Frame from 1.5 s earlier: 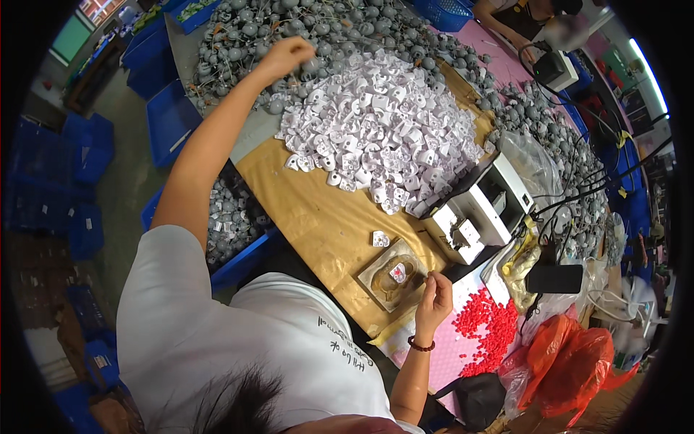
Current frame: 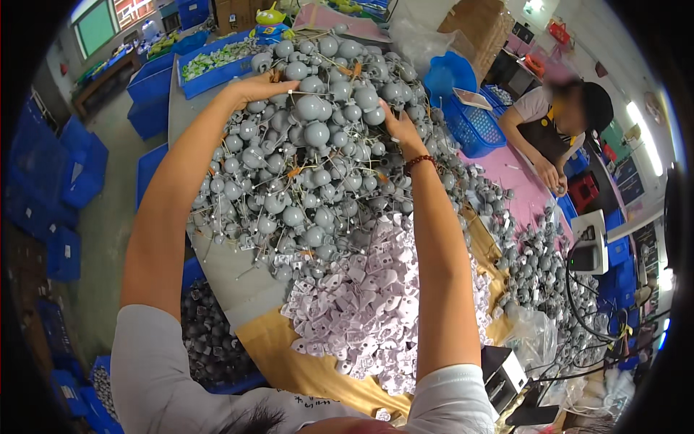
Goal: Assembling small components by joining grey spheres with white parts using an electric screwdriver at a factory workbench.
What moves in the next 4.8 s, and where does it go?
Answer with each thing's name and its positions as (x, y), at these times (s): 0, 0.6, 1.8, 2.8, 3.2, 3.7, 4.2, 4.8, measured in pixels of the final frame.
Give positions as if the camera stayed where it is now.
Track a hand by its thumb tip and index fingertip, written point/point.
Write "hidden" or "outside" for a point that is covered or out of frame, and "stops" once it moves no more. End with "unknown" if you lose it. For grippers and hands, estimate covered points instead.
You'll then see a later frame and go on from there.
bunch of grey spheres with strings: (329, 95) (337, 106) (463, 269) (437, 391) stops
grey sphere with string: hidden hidden hidden (528, 387) outside outside outside outside
left hand: (298, 89)/(278, 75) (310, 112)/(294, 90) (431, 295)/(430, 267) (542, 375)/(541, 364) outside outside outside outside/(391, 433)
right hand: (377, 104)/(398, 114) (374, 125)/(376, 126) (470, 300)/(476, 282) outside/(485, 420) outside outside outside outside

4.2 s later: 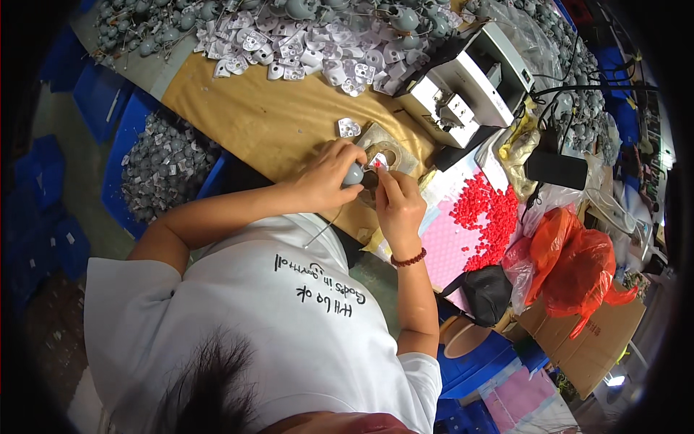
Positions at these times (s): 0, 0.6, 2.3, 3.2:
grey sphere with string: (352, 174) (359, 164) (409, 173) hidden
left hand: (356, 190)/(360, 163) (355, 175)/(367, 155) (358, 180)/(375, 168) (373, 170)/(388, 159)
right hand: (384, 185)/(381, 170) (384, 187)/(383, 168) (405, 181)/(409, 168) (478, 143)/(486, 142)

